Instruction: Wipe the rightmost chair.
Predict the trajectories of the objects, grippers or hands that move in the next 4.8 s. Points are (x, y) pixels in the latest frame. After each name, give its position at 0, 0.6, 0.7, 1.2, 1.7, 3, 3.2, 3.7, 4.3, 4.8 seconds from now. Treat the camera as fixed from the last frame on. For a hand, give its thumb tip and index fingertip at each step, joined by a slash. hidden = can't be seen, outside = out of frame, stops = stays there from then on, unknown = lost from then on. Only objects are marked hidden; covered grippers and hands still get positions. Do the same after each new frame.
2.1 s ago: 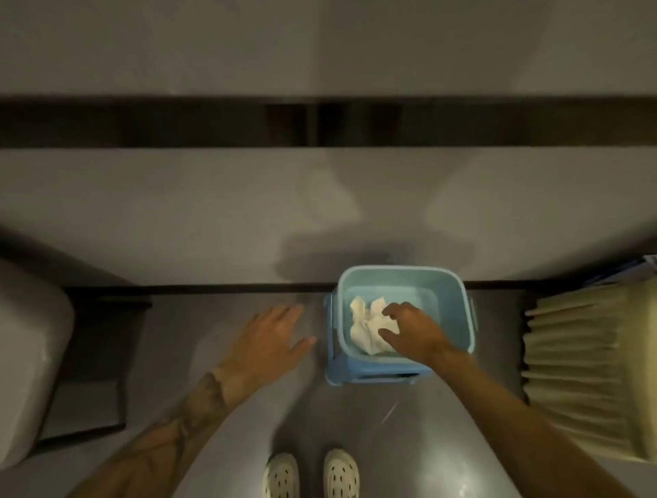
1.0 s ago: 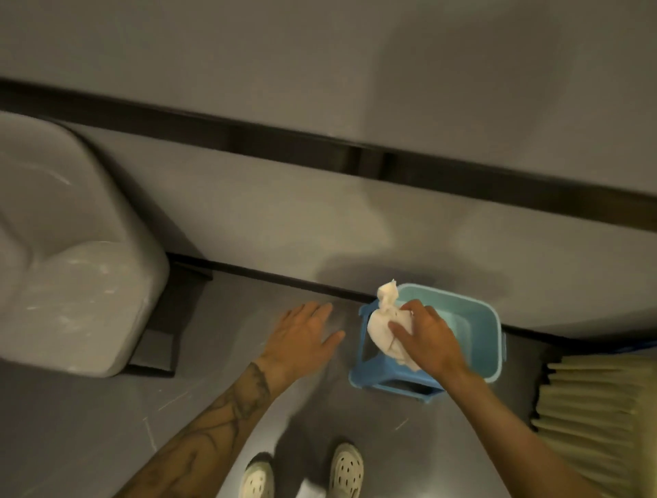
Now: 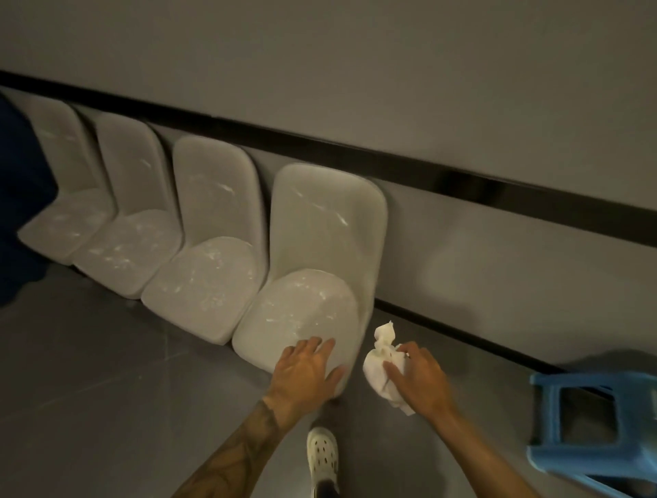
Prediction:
white cloth: (387, 369) (340, 322) (337, 322) (341, 324) (341, 313) (336, 311) (340, 304) (324, 307) (332, 300) (314, 301)
left hand: (344, 361)/(332, 333) (293, 319)/(290, 305) (290, 320)/(289, 305) (284, 303)/(288, 293) (281, 293)/(287, 284) (269, 296)/(277, 288) stops
right hand: (384, 362)/(395, 351) (337, 317)/(349, 313) (336, 320)/(347, 316) (336, 321)/(344, 321) (341, 307)/(346, 310) (334, 305)/(340, 308) (336, 298)/(344, 300) (322, 301)/(328, 304) (328, 295)/(336, 297) (312, 296)/(318, 299)

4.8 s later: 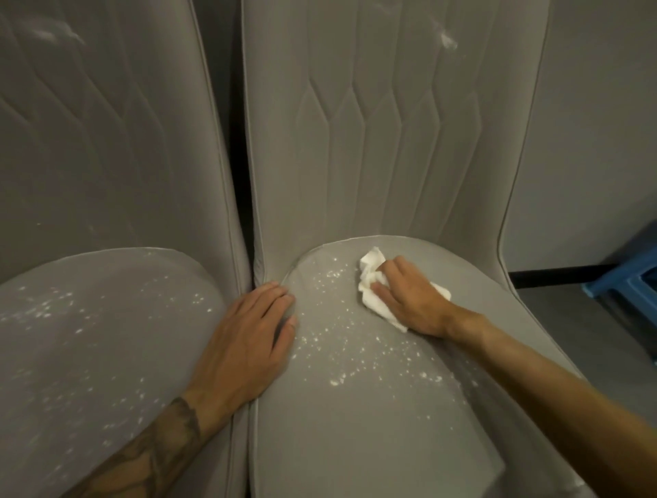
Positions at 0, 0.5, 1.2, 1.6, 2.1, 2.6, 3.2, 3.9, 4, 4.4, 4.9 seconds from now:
white cloth: (388, 291) (398, 265) (351, 272) (335, 269) (320, 283) (334, 312) (398, 284) (440, 308) (452, 300) (468, 307) (366, 315)
left hand: (290, 320)/(290, 299) (289, 319)/(290, 299) (287, 318)/(288, 299) (281, 319)/(280, 303) (268, 322)/(270, 298) (267, 323)/(270, 300) stops
right hand: (379, 282)/(389, 284) (388, 256)/(398, 257) (341, 265)/(350, 266) (324, 263)/(332, 261) (306, 274)/(315, 271) (320, 308)/(331, 309) (387, 272)/(398, 272) (426, 297)/(437, 299) (441, 288)/(453, 287) (459, 295)/(469, 294) (355, 308)/(365, 304)

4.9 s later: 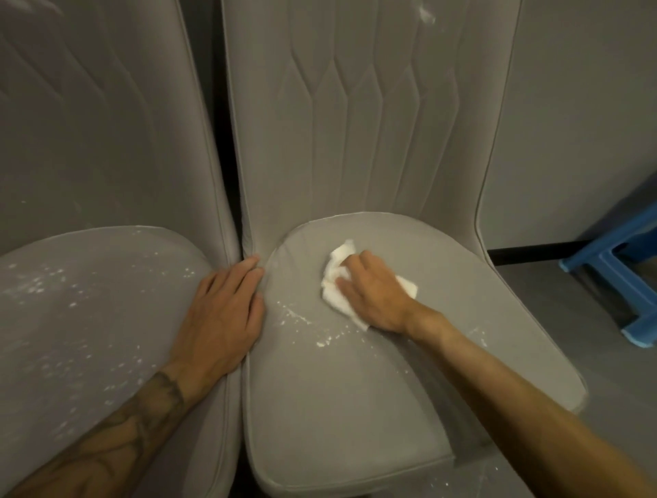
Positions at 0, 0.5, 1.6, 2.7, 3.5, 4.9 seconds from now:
white cloth: (352, 284) (327, 285) (443, 340) (412, 346) (344, 324) (286, 293)
left hand: (255, 296)/(257, 275) (255, 295)/(260, 273) (258, 296)/(260, 272) (255, 297)/(256, 277) (249, 318)/(245, 299) (238, 327)/(245, 304)
right hand: (341, 278)/(351, 275) (316, 279)/(325, 277) (431, 327)/(439, 333) (402, 332)/(410, 333) (335, 317)/(348, 319) (270, 288)/(280, 286)

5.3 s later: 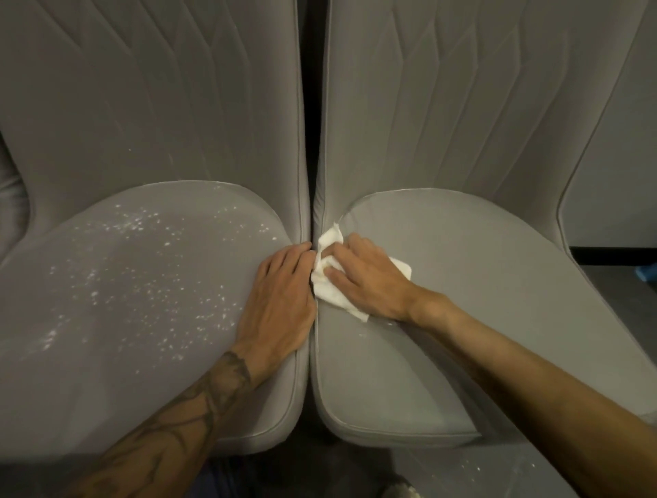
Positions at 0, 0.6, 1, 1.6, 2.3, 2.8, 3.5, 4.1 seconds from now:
white cloth: (346, 273) (356, 265) (364, 254) (389, 294) (481, 316) (486, 353) (569, 366) (418, 394)
left hand: (319, 282)/(313, 264) (308, 281)/(309, 261) (301, 288)/(308, 259) (315, 275)/(313, 259) (315, 278)/(310, 261) (314, 279)/(311, 261) (316, 281)/(311, 264) (311, 285)/(307, 269)
right hand: (329, 267)/(328, 259) (339, 256)/(342, 252) (349, 248)/(355, 245) (372, 286)/(380, 282) (464, 299)/(474, 299) (470, 331)/(477, 332) (554, 344)/(553, 345) (405, 379)/(407, 370)

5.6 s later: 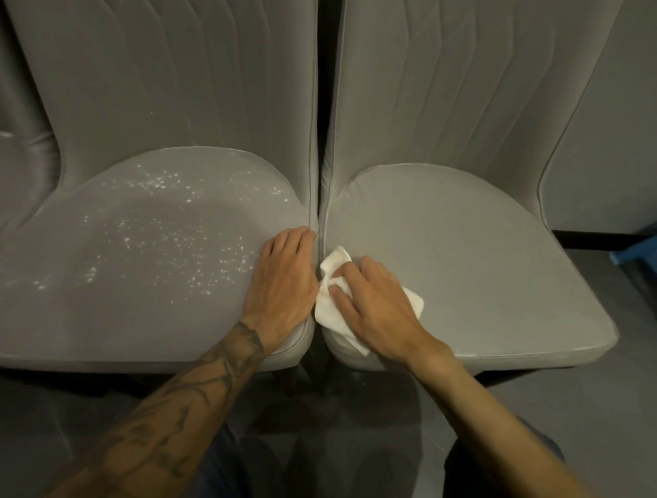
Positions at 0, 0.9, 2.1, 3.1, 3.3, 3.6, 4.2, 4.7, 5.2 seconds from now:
white cloth: (353, 303) (451, 226) (446, 181) (371, 184) (368, 186) (402, 177) (362, 193) (357, 202) (372, 181)
left hand: (314, 266)/(308, 243) (328, 259)/(322, 241) (347, 232)/(341, 215) (346, 233)/(342, 214) (346, 233)/(341, 214) (348, 231)/(343, 213) (350, 231)/(342, 210) (332, 231)/(325, 211) (345, 199)/(341, 184)
right hand: (336, 288)/(342, 285) (446, 214)/(461, 214) (445, 169)/(451, 171) (365, 176)/(365, 178) (356, 178)/(360, 171) (393, 172)/(397, 171) (350, 189)/(352, 175) (350, 193)/(349, 191) (357, 169)/(367, 169)

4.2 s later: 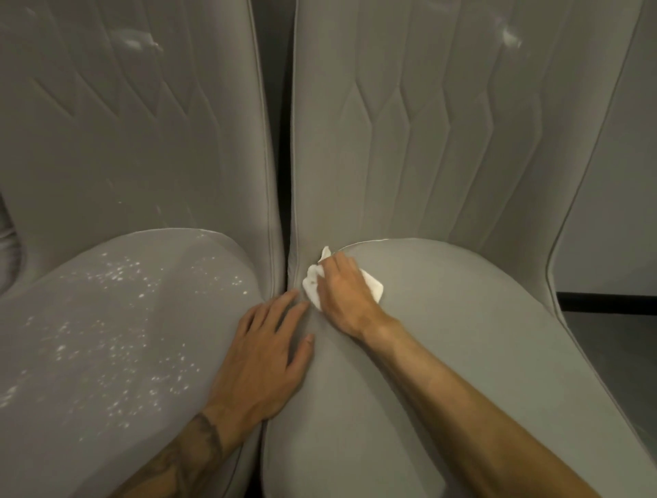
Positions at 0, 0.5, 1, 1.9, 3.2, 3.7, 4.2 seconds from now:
white cloth: (333, 282) (322, 297) (344, 267) (454, 118) (505, 45) (491, 64) outside
left hand: (308, 337)/(306, 305) (286, 339)/(286, 307) (306, 295)/(305, 275) (338, 78)/(330, 20) (334, 82)/(330, 23) stops
right hand: (316, 280)/(323, 260) (312, 288)/(314, 283) (324, 257)/(342, 251) (450, 110)/(455, 107) (494, 37)/(506, 37) (481, 54)/(492, 54) outside

